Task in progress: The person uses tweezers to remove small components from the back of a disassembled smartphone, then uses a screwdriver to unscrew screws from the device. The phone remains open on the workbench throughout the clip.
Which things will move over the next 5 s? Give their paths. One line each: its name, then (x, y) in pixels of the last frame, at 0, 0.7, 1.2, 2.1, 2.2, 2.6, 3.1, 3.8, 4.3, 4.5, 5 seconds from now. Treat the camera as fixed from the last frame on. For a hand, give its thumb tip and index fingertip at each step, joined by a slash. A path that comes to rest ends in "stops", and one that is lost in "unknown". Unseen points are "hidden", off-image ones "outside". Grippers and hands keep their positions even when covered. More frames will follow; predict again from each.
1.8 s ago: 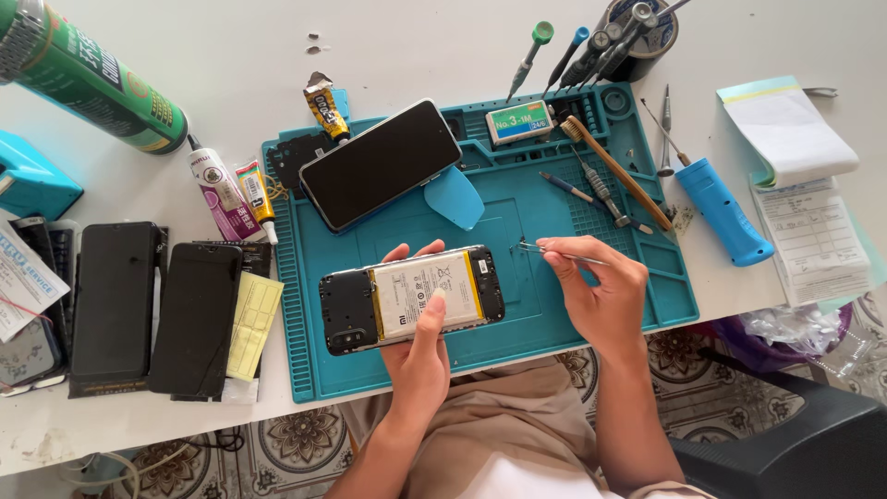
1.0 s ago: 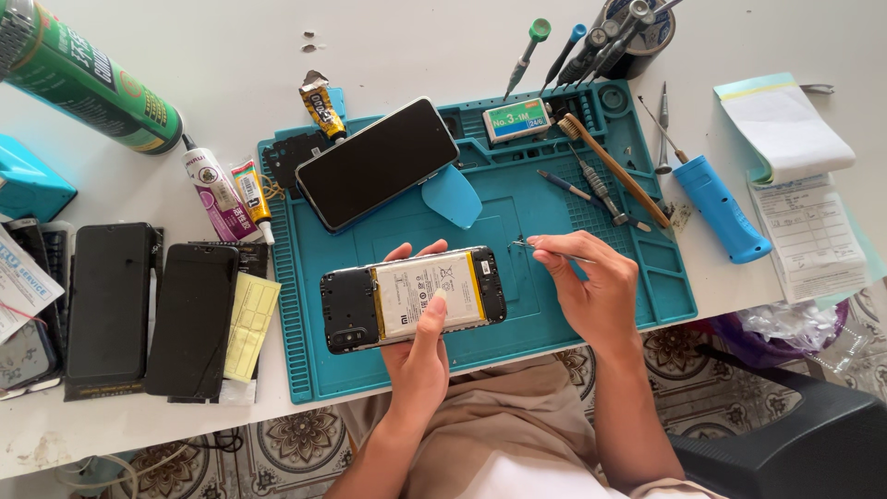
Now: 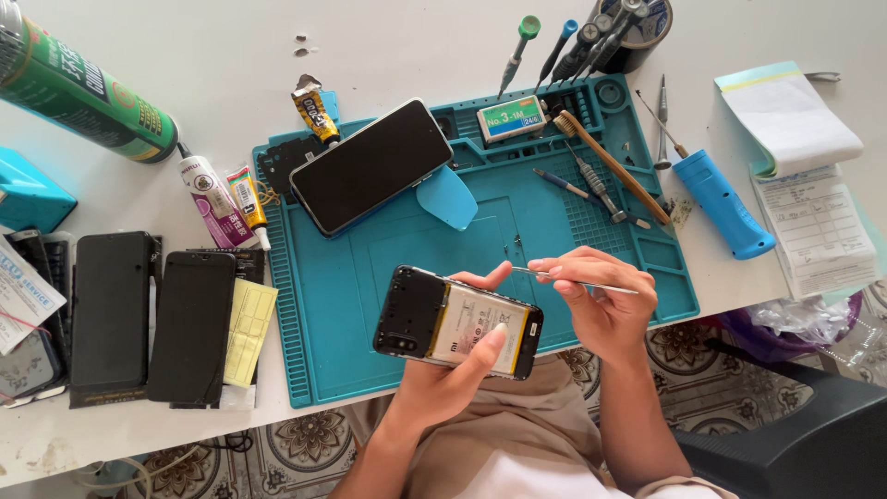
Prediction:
opened smartphone with exposed battery: (459, 323) (421, 309) stops
curved metal tweezers: (577, 280) (581, 274) (575, 285) (568, 285) (567, 285) (576, 283) (575, 285) (565, 305) stops
left hand: (496, 333)/(481, 285) (452, 306)/(425, 265) (463, 306)/(432, 268) (458, 304)/(427, 263) (457, 306)/(428, 265) stops
right hand: (553, 278)/(552, 270) (580, 272)/(566, 266) (569, 287)/(559, 277) (561, 285)/(555, 278) (561, 285)/(555, 279) (575, 280)/(563, 272) (569, 284)/(560, 278) (549, 301)/(551, 291) (541, 306)/(545, 293) stops

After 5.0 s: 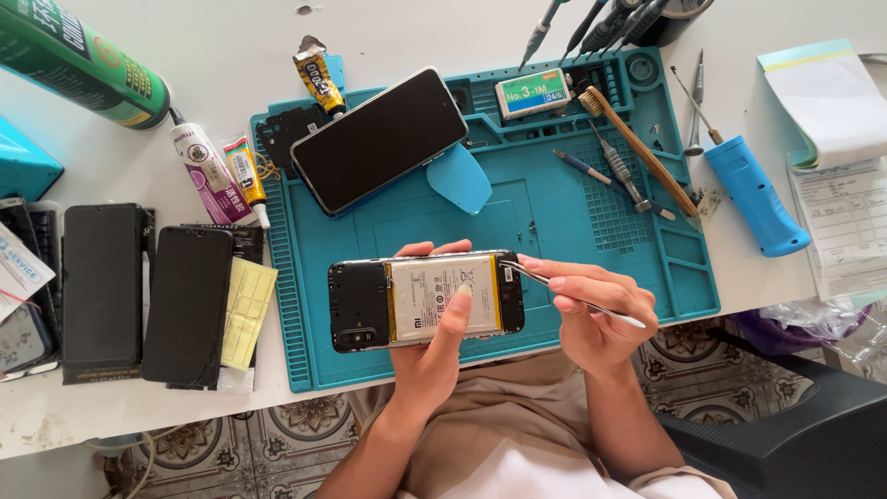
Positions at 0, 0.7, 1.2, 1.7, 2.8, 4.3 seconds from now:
opened smartphone with exposed battery: (425, 299) (395, 289) (410, 289) (411, 294) (466, 307) (489, 262)
curved metal tweezers: (575, 295) (582, 248) (599, 239) (598, 239) (590, 249) (558, 251)
left hand: (461, 296)/(432, 249) (429, 284)/(372, 239) (442, 288)/(399, 237) (438, 286)/(406, 242) (449, 297)/(415, 251) (321, 364)/(439, 250)
right hand: (554, 291)/(559, 280) (571, 239)/(568, 229) (586, 232)/(584, 230) (584, 228)/(581, 226) (576, 237)/(575, 237) (534, 263)/(524, 246)

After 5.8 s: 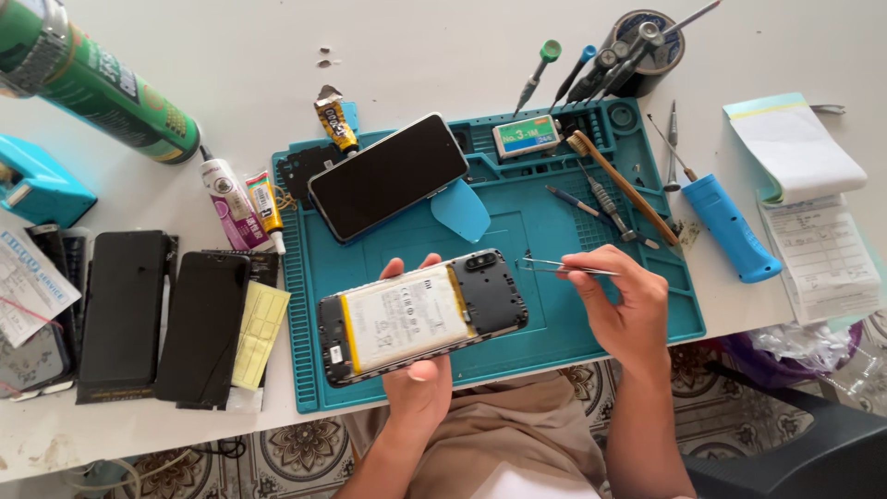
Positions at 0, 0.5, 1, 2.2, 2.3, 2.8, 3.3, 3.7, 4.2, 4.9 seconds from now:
opened smartphone with exposed battery: (423, 316) (411, 313) (407, 311) (409, 285) (410, 285) (409, 288) (410, 289) (409, 287) (398, 287) (405, 286)
curved metal tweezers: (571, 268) (573, 273) (561, 274) (571, 286) (565, 283) (562, 286) (562, 285) (565, 286) (574, 304) (550, 304)
left hand: (422, 374)/(396, 266) (399, 374)/(389, 265) (396, 369)/(385, 263) (433, 309)/(386, 258) (444, 308)/(387, 253) (465, 313)/(393, 254) (463, 312)/(409, 260) (462, 313)/(408, 262) (438, 309)/(381, 259) (441, 307)/(404, 259)
right hand: (568, 270)/(568, 258) (552, 273)/(552, 257) (542, 274)/(538, 259) (568, 284)/(555, 283) (566, 279)/(552, 282) (562, 283)/(550, 285) (560, 282)/(548, 281) (561, 281)/(550, 282) (555, 302)/(554, 292) (531, 305)/(529, 297)

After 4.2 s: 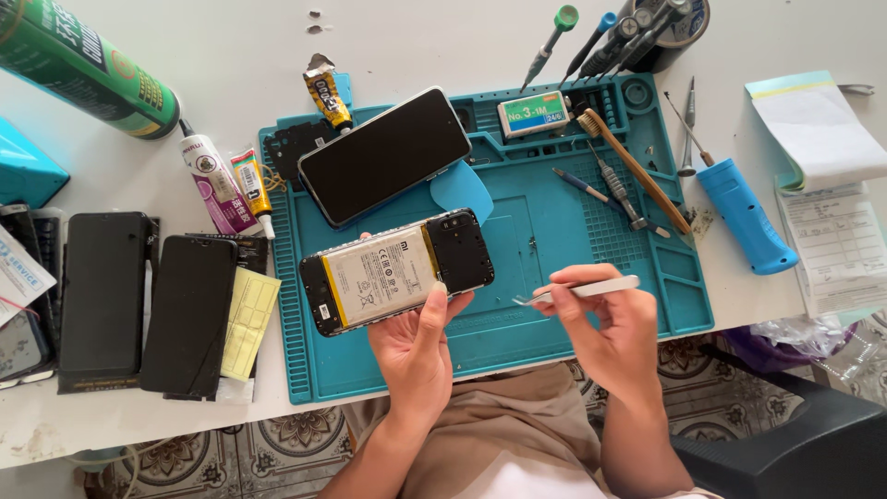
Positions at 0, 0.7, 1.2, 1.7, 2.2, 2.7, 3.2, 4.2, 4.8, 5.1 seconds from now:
curved metal tweezers: (578, 291) (552, 291) (550, 283) (551, 262) (585, 317) (569, 314) (564, 313) (628, 269) (576, 251) (572, 247)
left hand: (438, 295)/(379, 242) (441, 293)/(403, 243) (441, 294)/(384, 239) (439, 294)/(407, 247) (439, 295)/(394, 242) (441, 297)/(382, 240) (439, 297)/(381, 241) (461, 304)/(373, 243) (442, 297)/(365, 245) (436, 299)/(385, 247)
right hand: (558, 288)/(557, 279) (534, 291)/(532, 283) (530, 285)/(530, 275) (532, 264)/(529, 245) (565, 306)/(579, 292) (545, 301)/(554, 290) (539, 302)/(551, 290) (602, 255)/(609, 243) (556, 249)/(563, 233) (551, 242)/(558, 226)

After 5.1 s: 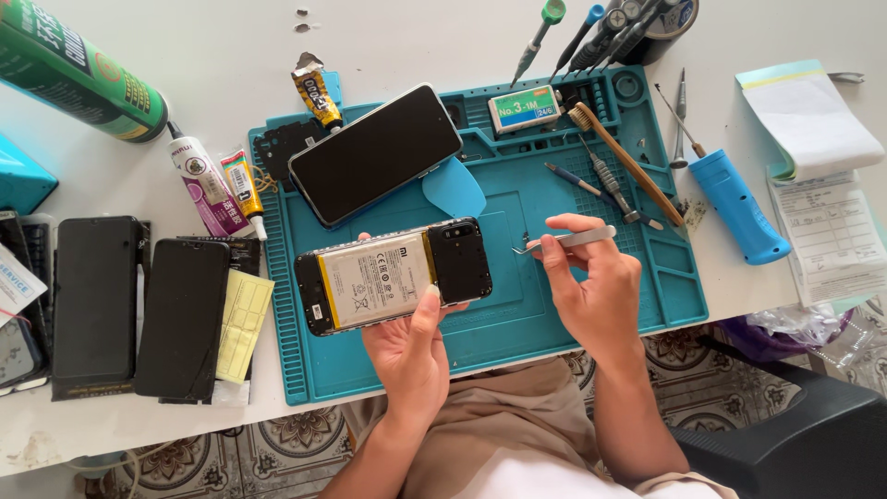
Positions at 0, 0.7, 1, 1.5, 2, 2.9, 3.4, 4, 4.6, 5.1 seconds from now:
opened smartphone with exposed battery: (394, 276) (395, 272) (401, 269) (400, 270) (400, 271) (399, 277) (402, 276) (418, 277) (429, 285) (429, 284)
curved metal tweezers: (565, 241) (591, 271) (531, 303) (521, 302) (527, 305) (584, 248) (581, 240) (625, 271) (600, 293) (608, 292)
left hand: (431, 297)/(379, 245) (428, 294)/(371, 240) (434, 296)/(389, 242) (442, 296)/(380, 238) (437, 295)/(381, 239) (445, 299)/(374, 241) (445, 301)/(378, 244) (444, 302)/(397, 248) (454, 309)/(446, 276) (452, 311)/(441, 273)
right hand: (545, 237)/(551, 221) (566, 258)/(575, 251) (506, 297)/(511, 284) (493, 293)/(498, 284) (501, 297)/(509, 287) (561, 243)/(571, 233) (558, 237)/(566, 227) (605, 256)/(620, 243) (577, 282)/(586, 269) (584, 282)/(597, 267)

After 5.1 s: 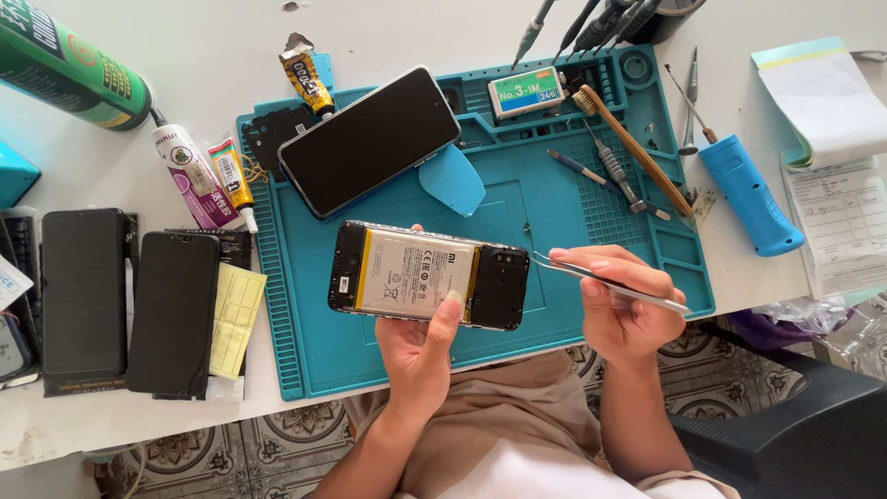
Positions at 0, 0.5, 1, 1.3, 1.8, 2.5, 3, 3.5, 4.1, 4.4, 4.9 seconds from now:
opened smartphone with exposed battery: (428, 274) (429, 274) (398, 265) (408, 264) stops
curved metal tweezers: (611, 284) (610, 283) (582, 244) (577, 245) (569, 248) (569, 246) stops
left hand: (451, 303)/(440, 264) (448, 304)/(442, 270) (433, 297)/(379, 239) (437, 296)/(392, 240) (437, 298)/(386, 241) (440, 298)/(393, 241) (440, 298)/(402, 245) (439, 298)/(406, 244) (439, 301)/(405, 244) (438, 300)/(401, 243) (436, 300)/(394, 243)
right hand: (587, 274)/(601, 258) (583, 271)/(602, 257) (559, 236)/(570, 228) (554, 236)/(563, 229) (544, 242)/(551, 236) (544, 241)/(549, 232) stops

